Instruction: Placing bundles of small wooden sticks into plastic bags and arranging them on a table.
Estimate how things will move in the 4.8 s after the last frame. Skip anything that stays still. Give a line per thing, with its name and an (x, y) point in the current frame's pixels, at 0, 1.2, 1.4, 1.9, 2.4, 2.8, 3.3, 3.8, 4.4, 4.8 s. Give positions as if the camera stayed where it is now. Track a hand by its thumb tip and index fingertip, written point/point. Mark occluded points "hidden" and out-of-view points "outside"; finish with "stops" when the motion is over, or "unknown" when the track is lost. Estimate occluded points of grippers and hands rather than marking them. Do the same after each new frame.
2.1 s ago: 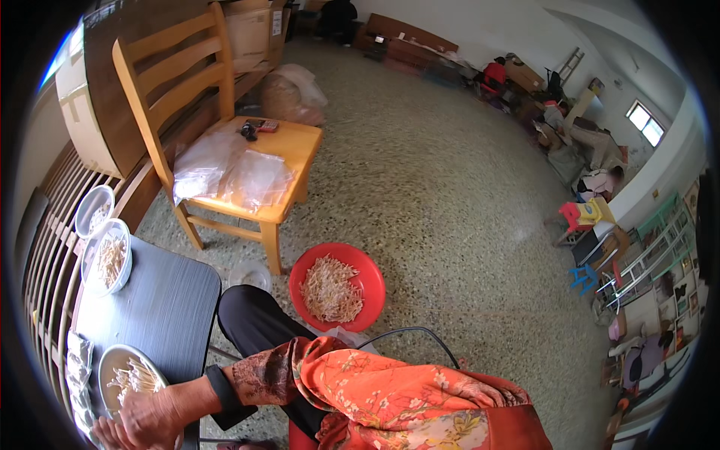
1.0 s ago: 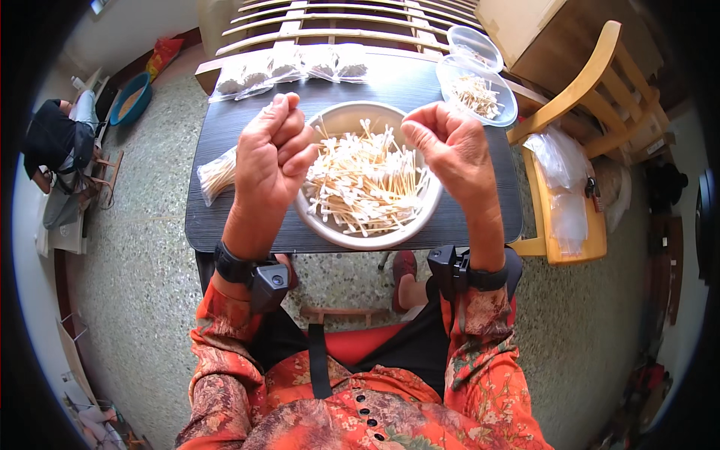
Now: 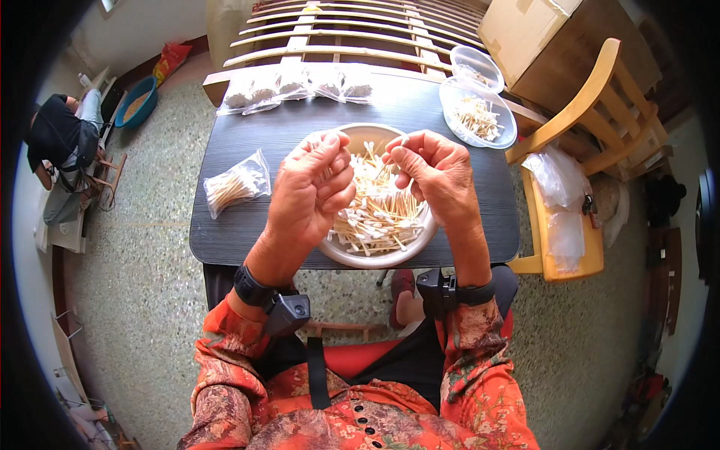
bundle of cotton swabs: (318, 146) (345, 163) (340, 165) (320, 159) (329, 158) (329, 157) (313, 158) (330, 157) (349, 158) (300, 140)
wooden cotton swab: (389, 164) (397, 145) (390, 156) (374, 151) (371, 154) (378, 155) (367, 156) (383, 152) (377, 155) hidden
left hand: (331, 138)/(345, 139) (368, 165)/(379, 178) (371, 176)/(370, 183) (366, 160)/(361, 160) (371, 160)/(368, 155) (367, 165)/(369, 157) (352, 153)/(352, 154) (360, 161)/(365, 168) (372, 160)/(379, 171) (327, 132)/(349, 137)
right hand: (395, 151)/(390, 154) (405, 139)/(397, 139) (403, 144)/(390, 142) (397, 143)/(383, 149) (398, 144)/(389, 149) (389, 147)/(385, 157) (381, 154)/(375, 160) (385, 157)/(385, 162) (385, 143)/(380, 147) (374, 163)/(372, 164)

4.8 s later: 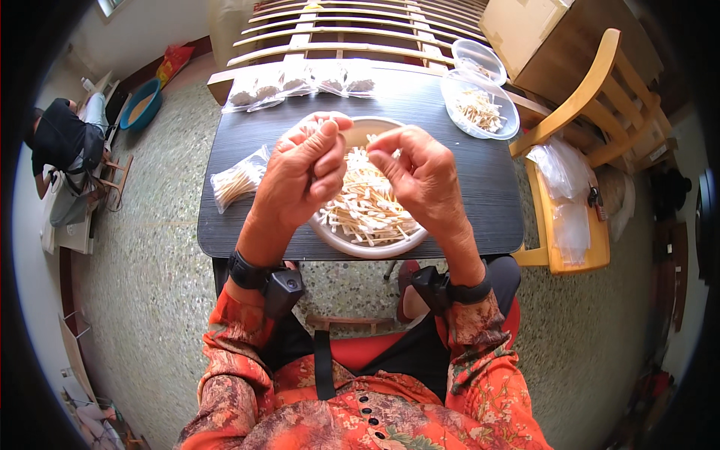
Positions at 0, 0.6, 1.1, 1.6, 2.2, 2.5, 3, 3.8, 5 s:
bundle of cotton swabs: (304, 133) (286, 134) (303, 133) (325, 148) (316, 144) (313, 143) (317, 139) (322, 145) (294, 145)
wooden cotton swab: hidden hidden (391, 142) (387, 137) (371, 138) (369, 137) (374, 142) (376, 141) (320, 126)
left hand: (330, 124)/(352, 129) (307, 112)/(328, 122) (325, 123)/(335, 128) (369, 151)/(365, 137) (356, 142)/(357, 135) (347, 136)/(355, 132) (346, 136)/(347, 143) (360, 144)/(362, 142) (290, 114)/(312, 124)
right hand: (377, 154)/(375, 155) (365, 179)/(367, 176) (394, 138)/(389, 133) (406, 131)/(394, 132) (390, 142)/(379, 137) (385, 141)/(376, 137) (383, 142)/(379, 141) (386, 139)/(377, 160) (368, 174)/(376, 170)

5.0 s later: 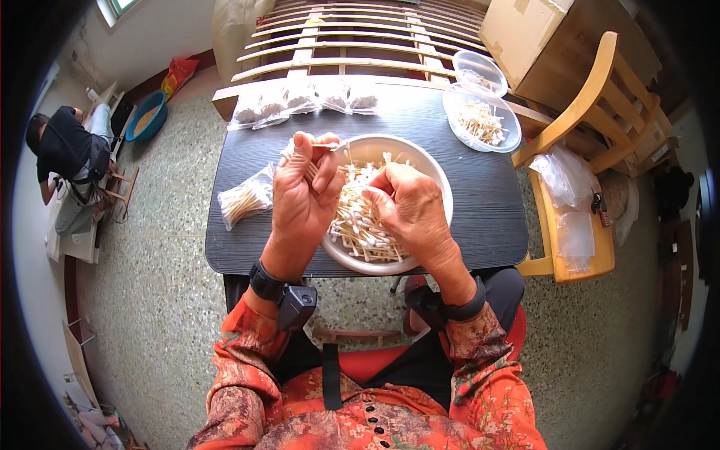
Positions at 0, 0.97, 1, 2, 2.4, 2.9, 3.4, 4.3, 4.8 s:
bundle of cotton swabs: (299, 164) (321, 161) (320, 161) (319, 159) (325, 170) (330, 182) (317, 170) (326, 167) (300, 155)
wooden cotton swab: hidden (378, 159) (377, 158) (378, 163) (373, 164) (383, 169) (359, 165) (358, 164) (335, 166)
left hand: (295, 134)/(316, 143) (365, 163)/(364, 147) (364, 163)/(364, 149) (349, 152)/(351, 164) (371, 170)/(368, 170) (382, 180)/(375, 174) (361, 165)/(366, 164) (358, 162)/(374, 174) (310, 136)/(340, 160)
right hand: (372, 191)/(380, 187) (402, 156)/(401, 151) (400, 157)/(399, 152) (380, 167)/(378, 155) (398, 158)/(384, 157) (397, 158)/(379, 161) (381, 165)/(375, 179) (362, 183)/(360, 180) (407, 155)/(409, 157)

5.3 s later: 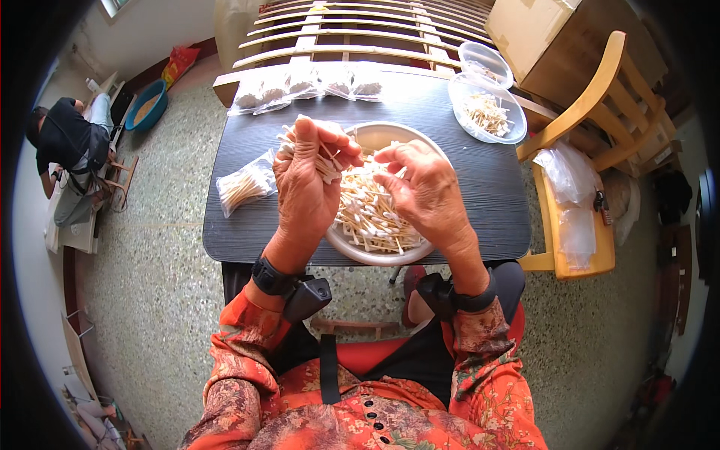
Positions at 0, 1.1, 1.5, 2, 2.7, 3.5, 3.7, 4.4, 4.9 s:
bundle of cotton swabs: (309, 155) (329, 153) (341, 158) (354, 164) (338, 156) (330, 153) (333, 152) (297, 145) (284, 146)
wooden cotton swab: hidden (398, 148) (400, 148) (403, 145) (386, 150) (372, 144) (373, 153) (336, 160) hidden
left hand: (296, 122)/(329, 138) (369, 147)/(372, 138) (384, 158)/(379, 165) (391, 165)/(385, 185) (385, 162)/(377, 164) (369, 151)/(375, 153) (367, 146)/(380, 156) (301, 122)/(329, 150) (287, 123)/(320, 143)
right hand: (383, 174)/(385, 161) (423, 146)/(429, 152) (415, 139)/(408, 137) (403, 144)/(398, 145) (406, 143)/(398, 144) (384, 160)/(385, 168) (381, 161)/(380, 169) (427, 130)/(422, 135) (369, 173)/(370, 164)

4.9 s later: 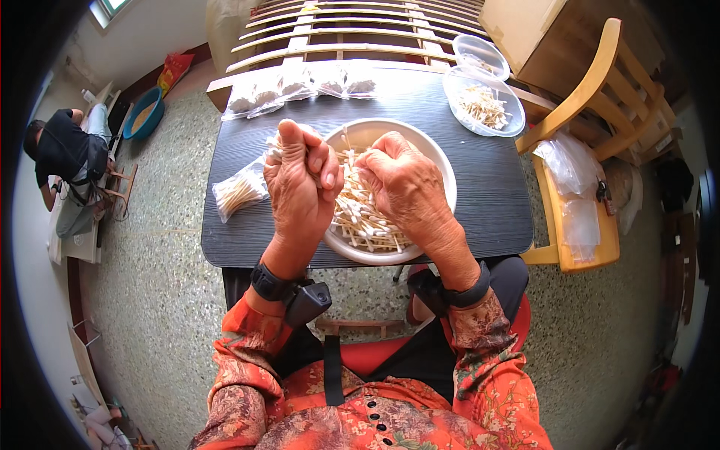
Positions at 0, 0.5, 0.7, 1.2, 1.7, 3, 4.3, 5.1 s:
bundle of cotton swabs: (278, 150) (277, 150) (292, 148) (327, 150) (331, 151) (338, 158) (319, 156) (324, 152)
wooden cotton swab: hidden hidden hidden (388, 145) (388, 145) (395, 148) (372, 150) (362, 144)
left hand: (279, 126)/(313, 144) (283, 127)/(314, 143) (312, 129)/(336, 136) (356, 139)/(363, 152) (359, 140)/(367, 162) (378, 156)/(375, 169) (370, 158)/(369, 158) (358, 143)/(371, 153)
right hand: (366, 172)/(367, 163) (384, 157)/(383, 152) (398, 146)/(397, 139) (411, 141)/(406, 137) (403, 139)/(393, 138) (401, 138)/(394, 146) (396, 148)/(394, 148) (367, 163)/(367, 165)

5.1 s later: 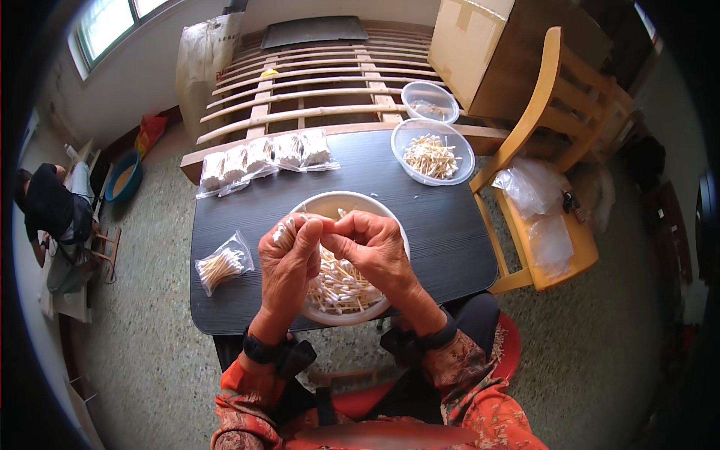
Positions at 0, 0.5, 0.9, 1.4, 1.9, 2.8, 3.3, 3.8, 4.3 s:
bundle of cotton swabs: (285, 233) (270, 236) (262, 231) (266, 220) (263, 221) (251, 231) (237, 236) (291, 230) (289, 232)
wooden cotton swab: (317, 220) (304, 248) hidden hidden hidden hidden hidden hidden hidden
left hand: (312, 222)/(326, 228) (279, 217)/(303, 238) (270, 212)/(293, 237) (279, 205)/(301, 222) (276, 202)/(300, 220) (257, 208)/(287, 227) (245, 215)/(273, 228) (309, 223)/(325, 227) (312, 225)/(324, 234)
right hand: (324, 238)/(325, 237) (329, 242)/(334, 238) (341, 221)/(347, 208) (343, 222)/(344, 206) (350, 224)/(347, 213) (331, 261)/(332, 254) (341, 257)/(340, 250) (334, 248)/(329, 248) (334, 244)/(330, 238)

